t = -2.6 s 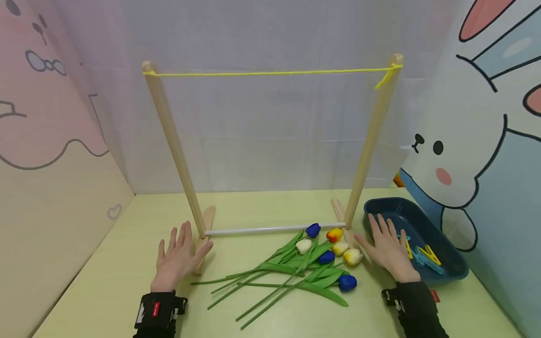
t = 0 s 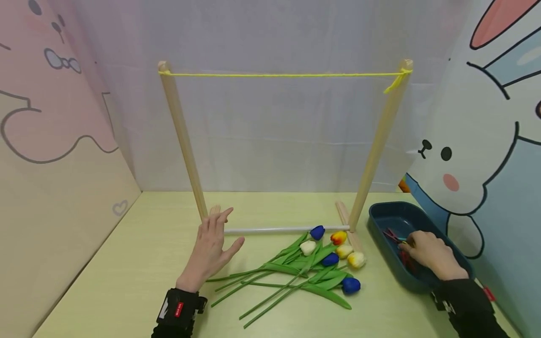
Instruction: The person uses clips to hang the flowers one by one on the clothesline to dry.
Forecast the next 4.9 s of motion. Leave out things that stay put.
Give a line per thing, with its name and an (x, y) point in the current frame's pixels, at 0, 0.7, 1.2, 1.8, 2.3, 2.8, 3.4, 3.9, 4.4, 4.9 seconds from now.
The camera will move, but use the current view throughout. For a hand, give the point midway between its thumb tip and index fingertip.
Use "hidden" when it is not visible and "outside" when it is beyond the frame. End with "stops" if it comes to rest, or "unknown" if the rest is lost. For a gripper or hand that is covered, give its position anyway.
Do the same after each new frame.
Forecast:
white tulip: (262, 270) (262, 270) (262, 270) (262, 270) (261, 270) (262, 270) (258, 263) (247, 251) (238, 227) (236, 222)
yellow clothespin: hidden (411, 236) (400, 223) (368, 210) (366, 209) (368, 210) (370, 208) (371, 209) stops
left hand: (237, 224) (241, 229) (247, 250) (247, 277) (248, 277) (248, 275) (246, 266) (232, 255) (222, 236) (218, 229)
right hand: (405, 250) (401, 234) (388, 220) (361, 208) (355, 201) (357, 201) (361, 199) (360, 202) stops

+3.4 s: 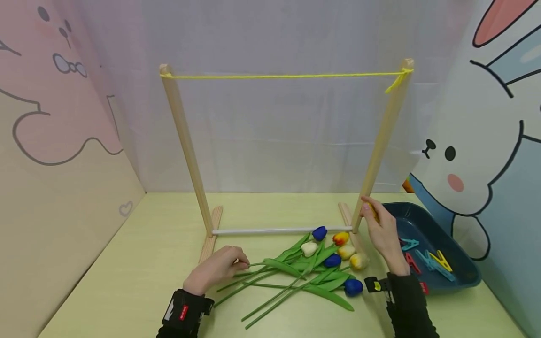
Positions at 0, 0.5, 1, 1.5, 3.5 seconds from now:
white tulip: (260, 264) (249, 252) (240, 228) (237, 223) (215, 190)
left hand: (247, 267) (233, 255) (223, 237) (219, 230) (200, 184)

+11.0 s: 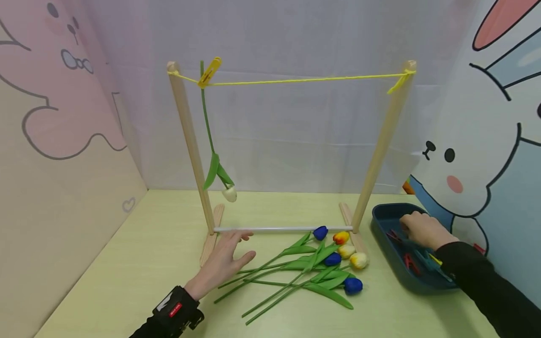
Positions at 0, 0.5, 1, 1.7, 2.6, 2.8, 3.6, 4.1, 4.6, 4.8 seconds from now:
orange-red tulip: (297, 278) (297, 278) (297, 278) (297, 278) (297, 278) (297, 278) (294, 271) (292, 263) (289, 253) (289, 249)
light blue clothespin: (407, 232) (405, 219) (384, 202) (379, 209) (373, 207) (373, 208) (375, 207) stops
left hand: (253, 244) (265, 264) (268, 258) (267, 261) (280, 296) (280, 296) (275, 286) (274, 276) (270, 263) (270, 258)
right hand: (404, 233) (401, 211) (377, 194) (378, 194) (377, 195) (377, 195) (379, 194) stops

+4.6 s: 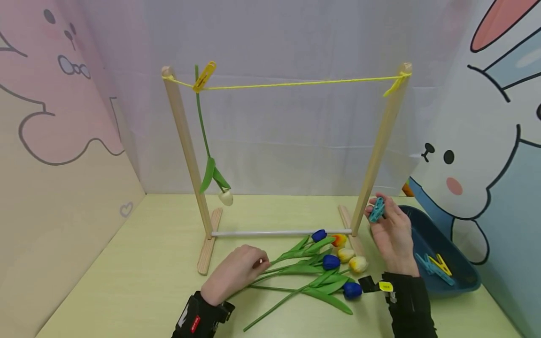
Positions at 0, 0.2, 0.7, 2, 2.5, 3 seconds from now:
orange-red tulip: (287, 257) (287, 253) (277, 233) (255, 205) (245, 220) (245, 191)
light blue clothespin: (377, 209) (378, 210) (380, 209) (380, 209) (375, 209) (352, 182)
left hand: (268, 267) (267, 262) (256, 245) (222, 214) (216, 210) (220, 177)
right hand: (381, 197) (381, 197) (384, 197) (384, 197) (379, 196) (358, 174)

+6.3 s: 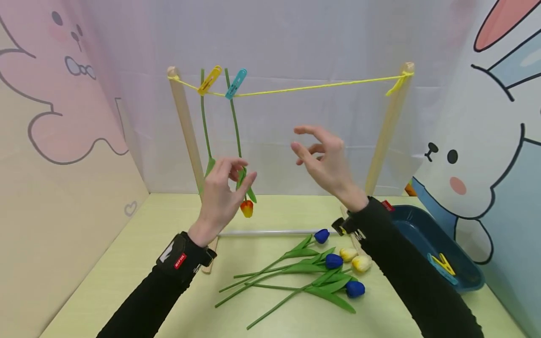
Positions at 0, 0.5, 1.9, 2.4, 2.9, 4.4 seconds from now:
dark purple clothespin: hidden (396, 239) (396, 239) hidden hidden (365, 201)

